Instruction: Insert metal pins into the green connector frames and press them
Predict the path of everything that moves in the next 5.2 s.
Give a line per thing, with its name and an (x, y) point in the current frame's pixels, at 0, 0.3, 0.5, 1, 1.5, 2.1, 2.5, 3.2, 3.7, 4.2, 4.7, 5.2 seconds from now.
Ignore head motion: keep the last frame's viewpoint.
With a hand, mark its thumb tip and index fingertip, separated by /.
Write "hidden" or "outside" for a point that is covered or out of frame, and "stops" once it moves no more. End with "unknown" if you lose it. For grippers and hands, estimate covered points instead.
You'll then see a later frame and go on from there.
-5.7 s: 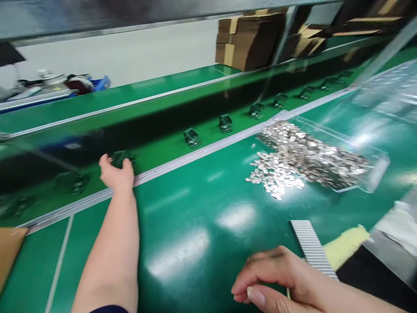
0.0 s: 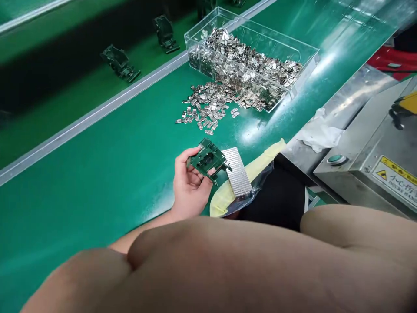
green connector frame: (209, 160) (208, 162) (212, 163) (221, 175) (225, 176) (223, 177) (223, 182) (233, 198) (241, 205) (241, 208) (237, 170) (268, 146)
small metal clip: hidden hidden (254, 177) (237, 180) hidden hidden hidden hidden hidden hidden hidden hidden
left hand: (221, 172)/(199, 151) (219, 174)/(197, 152) (222, 176)/(204, 155) (225, 185)/(218, 160) (224, 181)/(223, 160) (225, 178)/(218, 163) (225, 182)/(221, 166) (235, 196)/(232, 179) (239, 201)/(239, 183) (241, 203)/(239, 185) (246, 171)/(235, 153) (261, 152)/(268, 131)

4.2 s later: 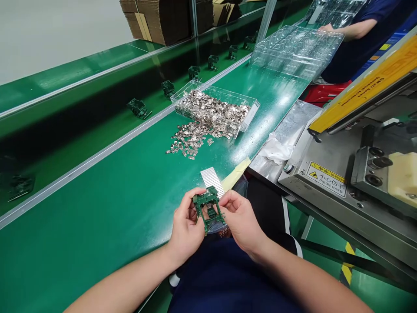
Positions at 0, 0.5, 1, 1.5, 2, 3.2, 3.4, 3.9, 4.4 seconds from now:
green connector frame: (210, 210) (205, 182) (232, 163) (231, 163) (227, 161) (222, 193) (263, 212) hidden outside
green connector frame: hidden hidden hidden hidden hidden hidden hidden outside (384, 189)
left hand: (210, 206)/(207, 192) (211, 182)/(203, 170) (228, 168)/(229, 153) (228, 168)/(228, 153) (229, 163)/(223, 150) (221, 197)/(216, 181) (249, 209)/(248, 190) outside (345, 187)/(323, 158)
right hand: (209, 208)/(221, 208) (240, 191)/(237, 195) (227, 200)/(226, 204) (226, 203)/(226, 207) (226, 201)/(226, 205) (231, 194)/(235, 187) (278, 244)/(281, 186) unknown

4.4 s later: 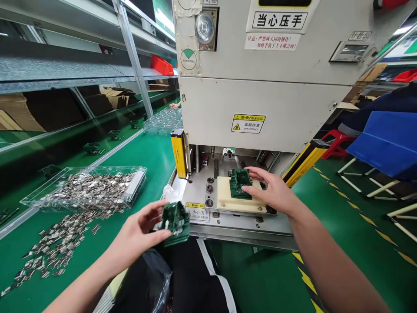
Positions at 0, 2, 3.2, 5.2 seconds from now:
green connector frame: (175, 223) outside outside outside
left hand: (170, 227)/(169, 204) outside outside unknown
right hand: (243, 186)/(243, 170) (115, 226)/(123, 229) unknown

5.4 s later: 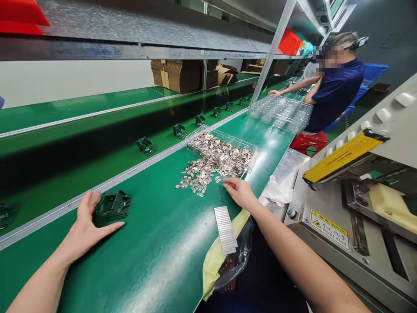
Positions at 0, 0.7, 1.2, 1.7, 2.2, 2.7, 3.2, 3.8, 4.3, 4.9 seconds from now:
green connector frame: (112, 207) (155, 204) (214, 218) (218, 223) (222, 225) (226, 232) (226, 237) (227, 238) (229, 240) (228, 242)
small metal clip: hidden (221, 185) (226, 195) (233, 210) (243, 233) hidden hidden hidden hidden hidden
left hand: (124, 223)/(94, 190) (172, 213)/(154, 202) (230, 231)/(209, 214) (232, 237)/(215, 213) (230, 237)/(217, 215) (232, 241)/(221, 221) (228, 237)/(222, 225) (232, 240)/(224, 226) (233, 242)/(226, 228) (232, 244)/(227, 231)
right hand: (225, 185)/(221, 182) (222, 186)/(223, 185) (225, 194)/(229, 189) (229, 191)/(231, 188) (248, 230)/(246, 232) (233, 235)/(232, 237) (233, 236)/(233, 236) (234, 237)/(238, 236) (231, 239)/(239, 239) (235, 240)/(240, 242)

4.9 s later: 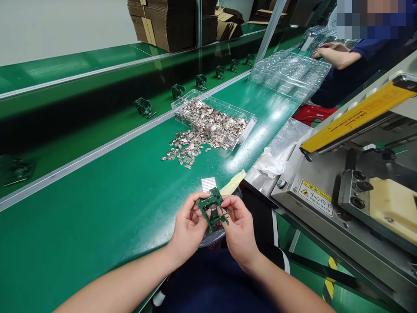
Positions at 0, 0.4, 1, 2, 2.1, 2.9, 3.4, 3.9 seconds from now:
green connector frame: (213, 209) (218, 215) (233, 178) (234, 178) (232, 173) (222, 210) (234, 220) outside
left hand: (214, 211)/(210, 199) (221, 219)/(214, 202) (233, 183)/(230, 169) (234, 183)/(231, 169) (234, 180)/(227, 167) (221, 214)/(217, 199) (232, 222)/(231, 206) outside
right hand: (217, 207)/(223, 209) (220, 213)/(230, 211) (222, 215)/(218, 218) (218, 216)/(219, 224) (221, 215)/(222, 221) (224, 209)/(223, 213) (243, 242)/(246, 201) unknown

